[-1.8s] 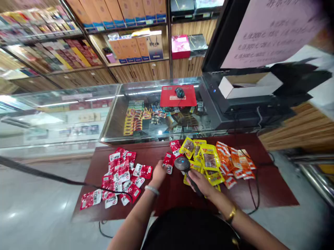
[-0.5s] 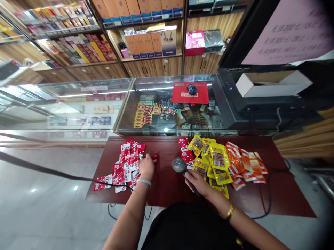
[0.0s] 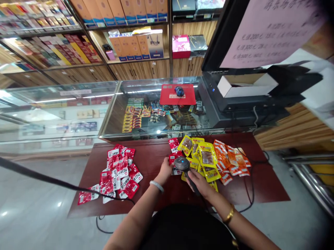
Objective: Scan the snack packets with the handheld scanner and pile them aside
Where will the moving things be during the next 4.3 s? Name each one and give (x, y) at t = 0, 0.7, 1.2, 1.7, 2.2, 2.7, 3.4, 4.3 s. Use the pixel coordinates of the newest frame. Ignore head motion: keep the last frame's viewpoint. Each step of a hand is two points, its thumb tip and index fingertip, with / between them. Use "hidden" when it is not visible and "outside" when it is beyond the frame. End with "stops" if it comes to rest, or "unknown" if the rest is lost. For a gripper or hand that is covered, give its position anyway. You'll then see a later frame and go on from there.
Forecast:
handheld barcode scanner: (185, 169) (180, 170) (170, 177) (173, 175) (176, 174) (176, 171) (161, 181) (162, 181)
red snack packet: (135, 174) (135, 174) (135, 174) (142, 170) (159, 168) (163, 167) hidden hidden
red snack packet: (130, 187) (130, 187) (130, 187) (130, 187) (130, 187) (130, 187) (131, 184) (148, 178)
left hand: (174, 163)/(172, 159) (156, 165)/(151, 159) (158, 175)/(153, 167) (149, 173)/(141, 173) (159, 172)/(157, 171) (162, 172)/(160, 171) (143, 188)/(129, 184) (147, 176)/(143, 176)
right hand: (188, 171)/(187, 176) (182, 172)/(183, 177) (171, 179)/(173, 183) (174, 178)/(176, 182) (177, 176)/(179, 181) (178, 173)/(179, 178) (161, 183)/(165, 187) (163, 185)/(166, 188)

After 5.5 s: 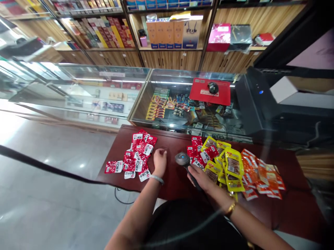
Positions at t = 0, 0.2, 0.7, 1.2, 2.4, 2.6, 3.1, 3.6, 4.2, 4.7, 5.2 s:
handheld barcode scanner: (186, 164) (171, 163) (169, 164) (174, 166) (194, 166) (188, 168) (176, 172) (185, 167) (196, 162) (181, 160) (184, 159)
red snack packet: (147, 152) (147, 152) (146, 148) (148, 147) (190, 152) (193, 155) (193, 155) (193, 155) hidden hidden hidden
red snack packet: hidden hidden hidden hidden (144, 174) (144, 174) (145, 175) (173, 161) (203, 150) (200, 143) (200, 143)
red snack packet: hidden hidden hidden hidden (151, 140) (151, 140) (151, 140) (151, 140) (151, 140) (152, 140) (167, 147)
left hand: (166, 151)/(164, 150) (149, 151)/(149, 155) (149, 151)/(149, 153) (152, 146)/(154, 145) (187, 163)/(187, 163) (171, 167)/(170, 166) (151, 175)/(144, 175) (174, 168)/(172, 168) (192, 161)/(192, 160) (158, 147)/(150, 141) (166, 154)/(163, 145)
right hand: (188, 167)/(189, 172) (173, 166)/(174, 171) (170, 166)/(170, 169) (176, 170)/(175, 172) (197, 169)/(196, 174) (190, 170)/(190, 176) (178, 175)/(179, 178) (188, 169)/(188, 174) (199, 163)/(197, 169) (183, 163)/(183, 168) (186, 162)/(187, 167)

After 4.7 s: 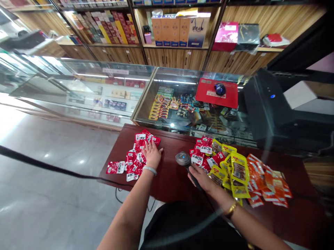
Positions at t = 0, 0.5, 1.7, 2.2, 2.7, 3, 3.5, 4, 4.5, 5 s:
handheld barcode scanner: (186, 164) (190, 163) (205, 166) (190, 170) (194, 173) (203, 174) (220, 176) (191, 171) (180, 168) (201, 171)
red snack packet: (155, 141) (171, 149) (205, 149) hidden hidden hidden hidden hidden hidden hidden
red snack packet: hidden hidden (140, 159) (137, 156) (173, 160) (192, 167) (202, 157) hidden hidden hidden
red snack packet: hidden (149, 155) (149, 155) (149, 155) (149, 155) (149, 155) (149, 155) (150, 154) (159, 154) (190, 147)
left hand: (161, 149)/(154, 142) (169, 156)/(166, 147) (186, 157)/(185, 150) (148, 159)/(142, 153) (175, 157)/(173, 156) (195, 168)/(190, 160) (206, 169)/(203, 161) (160, 160)/(152, 154) (157, 157)/(155, 157) (185, 150)/(184, 150)
right hand: (188, 167)/(188, 172) (192, 166)/(192, 172) (207, 169)/(206, 175) (192, 174)/(192, 179) (197, 177)/(195, 181) (207, 178)/(203, 181) (227, 180)/(221, 184) (194, 174)/(193, 179) (182, 171)/(182, 174) (204, 175)/(200, 179)

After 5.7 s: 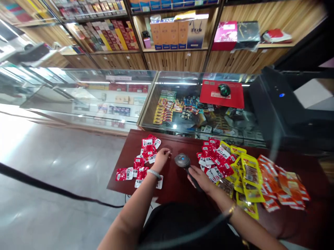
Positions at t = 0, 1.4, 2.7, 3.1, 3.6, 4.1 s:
handheld barcode scanner: (186, 166) (193, 165) (191, 172) (204, 169) (207, 171) (193, 172)
red snack packet: (151, 155) (184, 145) hidden hidden hidden hidden
red snack packet: hidden (159, 159) (170, 163) (190, 161) hidden hidden
left hand: (169, 152)/(170, 152) (180, 146)/(180, 149) (170, 165)/(164, 163) (189, 164)/(186, 161) (197, 164)/(198, 161) (157, 161)/(152, 158)
right hand: (188, 168)/(187, 172) (195, 168)/(193, 172) (193, 176)/(192, 179) (207, 172)/(205, 177) (210, 175)/(208, 180) (196, 176)/(195, 180)

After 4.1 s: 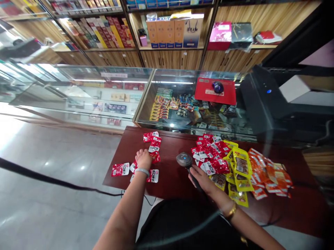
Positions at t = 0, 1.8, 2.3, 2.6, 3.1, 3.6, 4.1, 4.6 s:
handheld barcode scanner: (187, 165) (209, 164) (206, 162) (205, 164) (191, 160) (194, 158) (207, 160) (205, 164)
red snack packet: (154, 156) (194, 155) hidden hidden hidden hidden hidden hidden
red snack packet: (155, 144) (155, 144) (155, 144) (155, 144) (155, 144) (180, 148) (193, 151) hidden
left hand: (153, 157)/(148, 154) (195, 155)/(197, 158) unknown
right hand: (189, 168)/(189, 172) (213, 166)/(210, 172) (211, 166)/(206, 171) (209, 166)/(206, 171) (194, 162)/(194, 168) (197, 161)/(194, 165) (211, 163)/(206, 168) (207, 167)/(206, 173)

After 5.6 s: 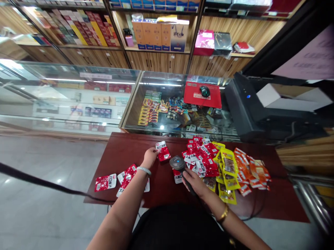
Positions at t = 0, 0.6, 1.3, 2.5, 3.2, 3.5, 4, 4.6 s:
handheld barcode scanner: (181, 168) (190, 176) (175, 181) (183, 176) (196, 174) (198, 173) (174, 181) (179, 176)
red snack packet: (163, 151) (188, 154) (186, 164) hidden hidden hidden hidden hidden
red snack packet: (131, 172) (131, 172) (132, 173) (154, 156) (181, 168) (186, 161) hidden hidden
red snack packet: hidden (147, 191) (147, 191) (147, 191) (147, 191) (147, 191) (137, 183) (159, 175)
left hand: (160, 150)/(159, 153) (182, 157)/(181, 157) (134, 175)/(124, 173) (148, 154)/(149, 156) (178, 161)/(179, 164) (188, 163)/(188, 159) (140, 173)/(127, 169) (154, 165)/(152, 165)
right hand: (183, 171)/(181, 175) (193, 179)/(191, 183) (177, 184)/(177, 187) (186, 181)/(185, 185) (199, 178)/(196, 183) (202, 177)/(200, 182) (176, 184)/(177, 188) (182, 180)/(180, 182)

